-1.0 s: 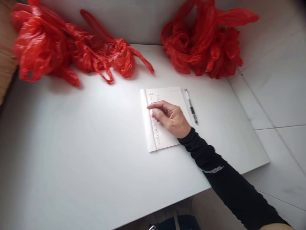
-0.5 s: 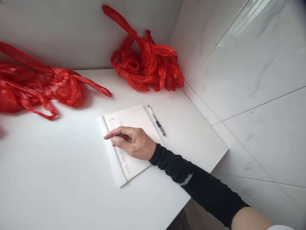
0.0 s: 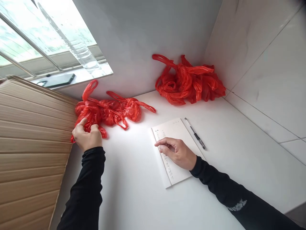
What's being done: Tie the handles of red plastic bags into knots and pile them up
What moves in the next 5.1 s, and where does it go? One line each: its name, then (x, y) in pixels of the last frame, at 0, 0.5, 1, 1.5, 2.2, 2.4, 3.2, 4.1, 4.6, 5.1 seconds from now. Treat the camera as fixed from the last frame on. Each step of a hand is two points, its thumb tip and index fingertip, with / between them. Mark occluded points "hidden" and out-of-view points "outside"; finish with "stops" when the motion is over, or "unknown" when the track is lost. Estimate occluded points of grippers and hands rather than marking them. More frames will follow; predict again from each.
knotted red plastic bag: (87, 116) (88, 112) (86, 108) (87, 107) (91, 114) stops
knotted red plastic bag: (177, 91) (177, 91) (177, 91) (177, 91) (177, 91) (177, 91) (137, 131) (152, 162) (155, 172) (146, 167)
left hand: (97, 124)/(87, 118) (104, 120)/(92, 118) (83, 110)/(78, 107) (105, 113)/(98, 106) (139, 125)/(139, 120) (125, 140)/(132, 132) (126, 149)/(138, 141) (140, 157)/(141, 143) (148, 167)/(151, 148) (138, 154)/(144, 154)
right hand: (161, 148)/(155, 147) (159, 147)/(154, 149) (159, 147)/(154, 150) (159, 146)/(154, 150) (158, 144)/(153, 145) (162, 124)/(156, 123) (146, 128)/(144, 115) (161, 141)/(153, 140) (153, 157)/(153, 150) (154, 153)/(152, 146)

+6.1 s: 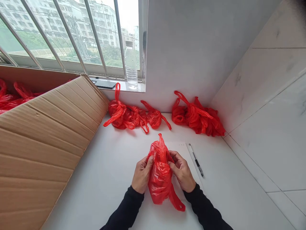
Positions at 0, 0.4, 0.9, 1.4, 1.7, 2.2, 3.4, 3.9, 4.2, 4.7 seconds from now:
knotted red plastic bag: (160, 172) (158, 171) (157, 170) (158, 172) (158, 171) (159, 168) (161, 166) (154, 163) (157, 162) (155, 157)
left hand: (155, 156)/(159, 158) (160, 161)/(159, 157) (158, 159)/(158, 158) (160, 162)/(161, 162) (160, 160)/(160, 162) (160, 167)/(158, 164) (159, 161)/(161, 161) (154, 158)/(155, 156) (154, 160)/(157, 161) (161, 163)/(161, 158)

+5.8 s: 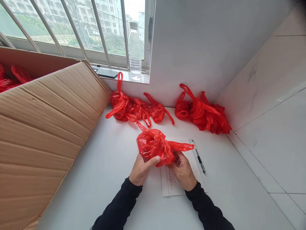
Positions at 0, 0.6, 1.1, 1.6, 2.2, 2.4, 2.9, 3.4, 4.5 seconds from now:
knotted red plastic bag: (155, 148) (158, 148) (157, 147) (155, 148) (154, 148) (159, 152) (146, 113) (138, 105) (141, 102)
knotted red plastic bag: (182, 110) (182, 110) (182, 110) (182, 110) (182, 110) (182, 110) (182, 110) (182, 110) (158, 135)
left hand: (161, 157)/(160, 145) (163, 158)/(160, 147) (159, 154)/(157, 146) (157, 151)/(155, 145) (159, 161)/(156, 149) (162, 167)/(161, 156) (149, 153)/(145, 139) (148, 151)/(145, 139) (143, 144)/(153, 138)
right hand: (164, 162)/(165, 150) (168, 158)/(168, 148) (168, 158)/(168, 152) (167, 159)/(165, 150) (181, 151)/(167, 149) (174, 154)/(169, 148) (153, 109)/(154, 109) (140, 109)/(142, 100) (160, 144)/(160, 132)

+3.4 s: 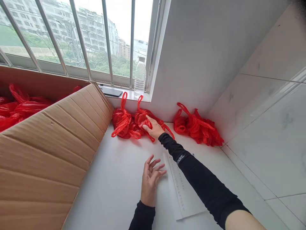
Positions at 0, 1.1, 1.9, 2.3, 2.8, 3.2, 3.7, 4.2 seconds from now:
knotted red plastic bag: (180, 125) (167, 150) (169, 176) (169, 178) (174, 186) (172, 182) (173, 188) (166, 173)
left hand: (160, 168)/(153, 156) (155, 161)/(162, 154) (164, 166)/(170, 164) (168, 169)/(169, 170) (178, 175)/(175, 177) (177, 176)/(173, 168) (182, 181)/(178, 171) (169, 169)/(166, 164)
right hand: (146, 125)/(148, 117) (174, 160)/(172, 147) (183, 166)/(180, 163) (186, 165)/(183, 157) (188, 164)/(185, 164) (183, 168)/(179, 161) (183, 169)/(180, 171) (183, 170)/(176, 165)

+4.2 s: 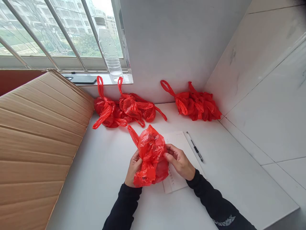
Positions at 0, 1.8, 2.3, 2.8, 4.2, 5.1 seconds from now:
knotted red plastic bag: (152, 157) (149, 157) (151, 154) (154, 153) (157, 151) (157, 152)
left hand: (150, 155)/(149, 149) (152, 157)/(147, 150) (150, 157)/(151, 147) (144, 154)/(150, 151) (159, 164)/(153, 142) (157, 157)/(152, 145)
right hand: (165, 153)/(160, 149) (163, 159)/(159, 145) (162, 157)/(162, 146) (164, 155)/(163, 142) (167, 151)/(165, 139) (164, 156)/(162, 143)

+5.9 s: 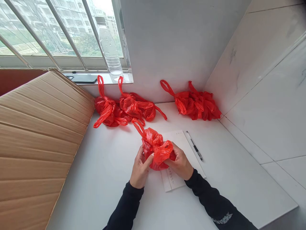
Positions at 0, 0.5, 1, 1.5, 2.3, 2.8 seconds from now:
knotted red plastic bag: (157, 150) (153, 150) (153, 151) (158, 154) (140, 104) (140, 104)
left hand: (154, 152)/(152, 142) (149, 150)/(145, 140) (152, 153)/(150, 143) (158, 164)/(155, 145) (143, 150)/(146, 141) (145, 151)/(148, 142)
right hand: (160, 158)/(160, 146) (163, 155)/(159, 146) (163, 153)/(162, 141) (158, 145)/(161, 146) (154, 99)/(155, 95) (179, 92)/(180, 93)

